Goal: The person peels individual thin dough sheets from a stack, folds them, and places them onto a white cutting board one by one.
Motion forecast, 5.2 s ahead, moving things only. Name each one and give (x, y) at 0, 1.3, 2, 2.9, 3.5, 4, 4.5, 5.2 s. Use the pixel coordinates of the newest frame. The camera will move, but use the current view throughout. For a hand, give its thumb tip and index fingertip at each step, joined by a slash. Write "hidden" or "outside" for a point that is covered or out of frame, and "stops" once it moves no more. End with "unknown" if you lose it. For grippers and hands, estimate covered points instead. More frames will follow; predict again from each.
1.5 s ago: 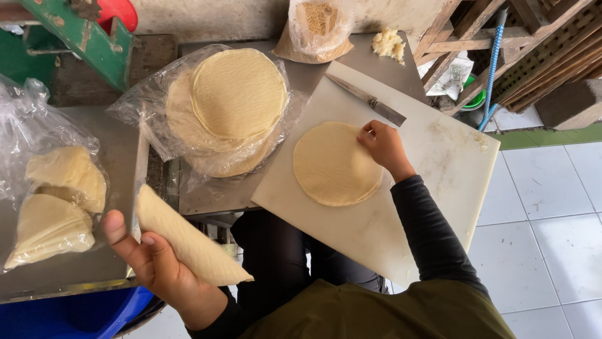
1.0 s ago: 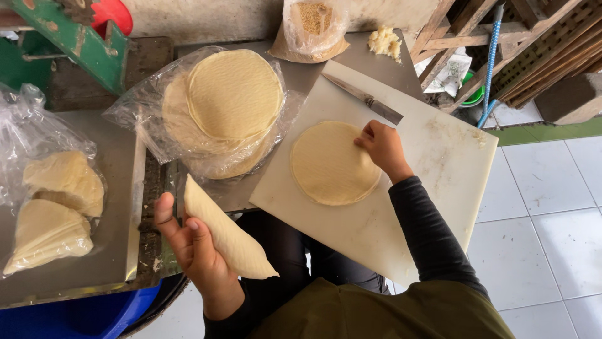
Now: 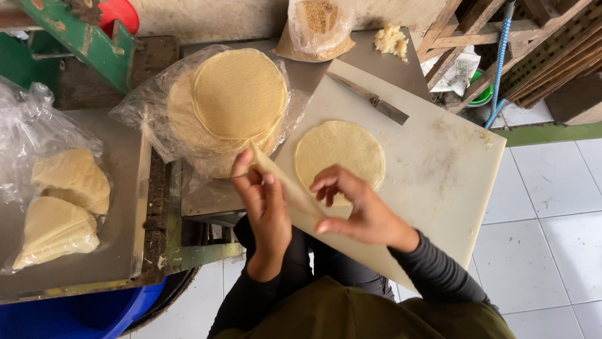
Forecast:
thin round dough sheet: hidden hidden hidden (323, 199) (304, 174) (329, 159) (331, 165) (333, 165)
thin round dough sheet: (290, 191) (315, 178) (316, 174) (287, 183) (307, 216) (266, 195) (208, 227) (237, 224)
left hand: (268, 179)/(250, 155) (328, 213)/(311, 184) (328, 214)/(309, 185) (317, 213)/(304, 183) (266, 198)/(254, 173) (214, 202)/(198, 177) (173, 217)/(151, 188) (201, 205)/(185, 178)
right hand: (323, 209)/(323, 185) (339, 210)/(332, 212) (332, 214)/(330, 211) (326, 181)/(317, 182) (321, 140)/(327, 142) (347, 128)/(357, 131) stops

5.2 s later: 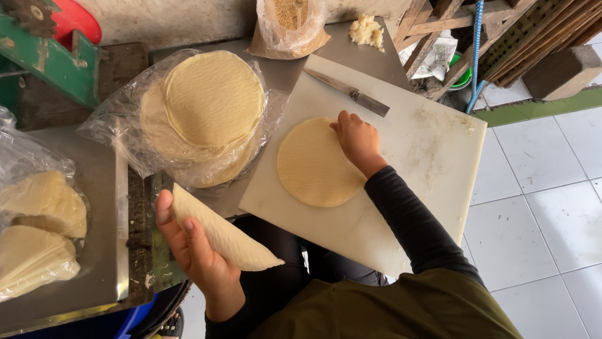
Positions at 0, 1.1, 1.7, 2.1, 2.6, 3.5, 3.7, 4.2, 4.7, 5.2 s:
thin round dough sheet: (224, 235) (308, 190) (315, 207) (312, 212) (312, 213) (309, 199) (310, 201) (294, 202) (313, 214) (314, 219)
left hand: (183, 221)/(165, 194) (323, 213)/(296, 176) (310, 208)/(292, 183) (312, 213)/(293, 185) (298, 217)/(289, 190) (308, 225)/(281, 194) (310, 216)/(289, 189) (302, 207)/(282, 183) (288, 213)/(268, 185) (301, 205)/(286, 182)
right hand: (335, 122)/(345, 125) (326, 196)/(322, 200) (322, 203)/(317, 203) (325, 210)/(323, 209) (335, 200)/(323, 199) (321, 210)/(313, 202) (321, 211)/(314, 206) (331, 209)/(323, 192) (325, 201)/(321, 198) (323, 207)/(321, 204)

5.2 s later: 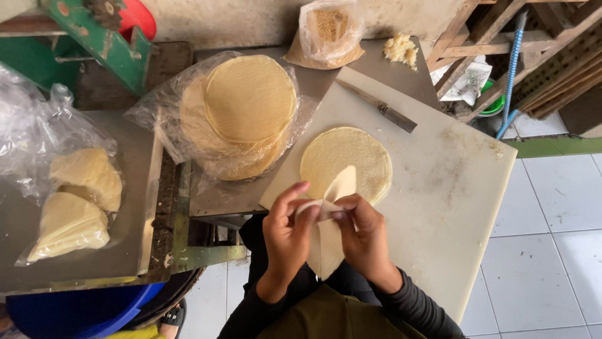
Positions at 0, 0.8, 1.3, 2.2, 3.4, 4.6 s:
thin round dough sheet: hidden hidden hidden hidden (378, 195) (337, 168)
thin round dough sheet: (327, 218) (337, 194) (336, 198) (324, 196) (300, 206) (178, 222)
left hand: (316, 204)/(303, 179) (320, 197)/(322, 173) (316, 200)/(325, 181) (305, 193)/(313, 183) (261, 184)/(243, 172) (147, 209)/(124, 204)
right hand: (337, 208)/(336, 204) (345, 191)/(353, 182) (342, 190)/(347, 172) (326, 193)/(334, 171) (417, 154)/(414, 161) (346, 134)/(351, 134)

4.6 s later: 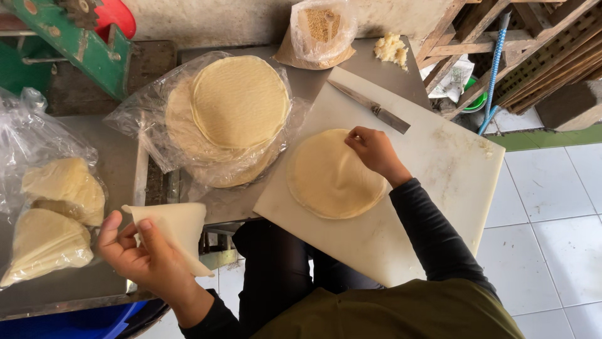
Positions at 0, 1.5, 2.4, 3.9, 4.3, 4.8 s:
thin round dough sheet: (337, 174) (335, 180) (337, 173) (334, 130) hidden hidden
thin round dough sheet: (176, 235) (201, 231) (217, 220) (346, 173) (338, 171) (334, 174)
left hand: (143, 223)/(119, 218) (157, 214)/(136, 209) (188, 204)/(163, 195) (314, 145)/(312, 137) (308, 148)/(305, 142) (275, 135)/(270, 111)
right hand: (346, 140)/(350, 140) (357, 136)/(350, 118) (348, 135)/(352, 130) (382, 142)/(378, 143) (363, 146)/(371, 148) (366, 143)/(375, 138)

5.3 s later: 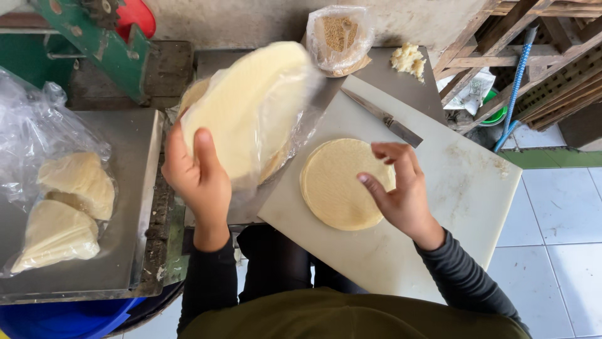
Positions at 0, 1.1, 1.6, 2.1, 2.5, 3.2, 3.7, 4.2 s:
stack of round dough sheets: (246, 113) (191, 210) (368, 195) (343, 193) (330, 193) (326, 193) (343, 204) (327, 208)
thin round dough sheet: hidden hidden hidden hidden hidden hidden (331, 193) (362, 143)
left hand: (206, 134)/(201, 118) (151, 255)/(152, 244) (312, 232)/(298, 193) (283, 240)/(340, 217) (287, 250)/(343, 225) (344, 254)/(360, 238) (322, 229)/(343, 206) (285, 225)/(314, 207)
right hand: (358, 176)/(381, 144) (301, 122)/(312, 108) (386, 224)/(398, 219) (340, 270)/(344, 248) (344, 271)/(344, 258) (341, 251)/(346, 245) (337, 199)/(349, 192) (377, 111)/(386, 116)

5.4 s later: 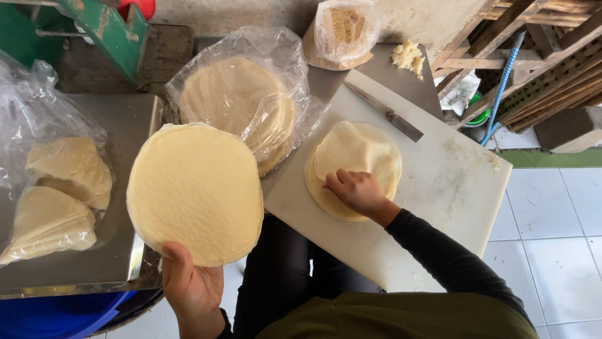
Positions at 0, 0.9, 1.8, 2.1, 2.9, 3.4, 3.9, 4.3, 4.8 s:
stack of round dough sheets: (196, 194) (202, 197) (269, 156) (298, 150) (334, 166) (333, 167) (330, 169) (333, 177) (329, 176)
thin round dough sheet: (356, 166) (366, 132) (354, 172) (370, 170) stops
left hand: (167, 242)/(179, 208) (174, 242)/(185, 209) (243, 197)/(254, 167) (270, 183)/(288, 160) (318, 203)/(303, 164) (329, 203)/(311, 166) (329, 208)/(304, 170) stops
right hand: (325, 185)/(336, 183) (345, 152)/(344, 151) (323, 210)/(331, 197) (339, 210)/(353, 199) (341, 224)/(342, 203) (340, 222)/(346, 200) (344, 210)/(343, 195) stops

